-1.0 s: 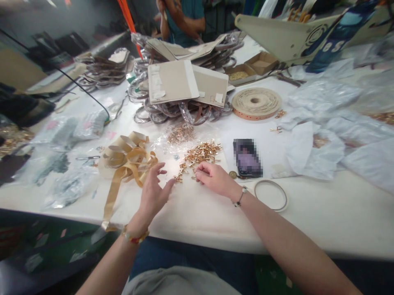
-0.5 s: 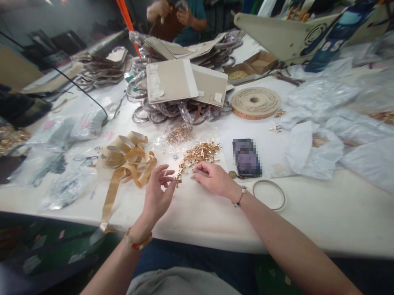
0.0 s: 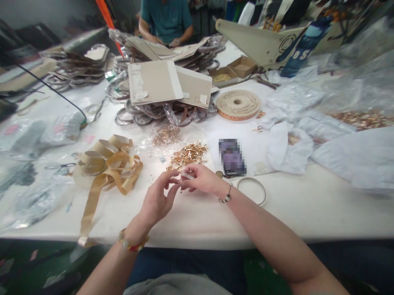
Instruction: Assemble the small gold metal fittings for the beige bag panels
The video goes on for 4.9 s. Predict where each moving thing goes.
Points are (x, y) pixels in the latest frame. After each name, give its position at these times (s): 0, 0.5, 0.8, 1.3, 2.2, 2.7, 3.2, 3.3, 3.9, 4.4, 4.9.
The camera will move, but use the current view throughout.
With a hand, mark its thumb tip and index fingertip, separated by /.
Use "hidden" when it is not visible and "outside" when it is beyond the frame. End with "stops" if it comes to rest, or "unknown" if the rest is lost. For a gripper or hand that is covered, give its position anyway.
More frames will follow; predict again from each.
thin white stick tool: (187, 175) (191, 171) (192, 169) (192, 167) (193, 169) (192, 169) (190, 169) (190, 169) (190, 171) stops
left hand: (178, 185)/(176, 172) (165, 181)/(166, 179) (169, 182)/(168, 179) (170, 181)/(170, 181) (177, 182)/(172, 175) (178, 183)/(174, 175) (174, 185)/(178, 182) (174, 185)/(178, 182) (171, 182)/(175, 181) (171, 182)/(173, 180) (175, 184)/(176, 180)
right hand: (177, 185)/(183, 180) (181, 183)/(186, 173) (181, 181)/(187, 171) (181, 179)/(187, 170) (180, 179)/(187, 170) (180, 180)/(187, 169) (180, 178)/(186, 170) (180, 178)/(186, 170) stops

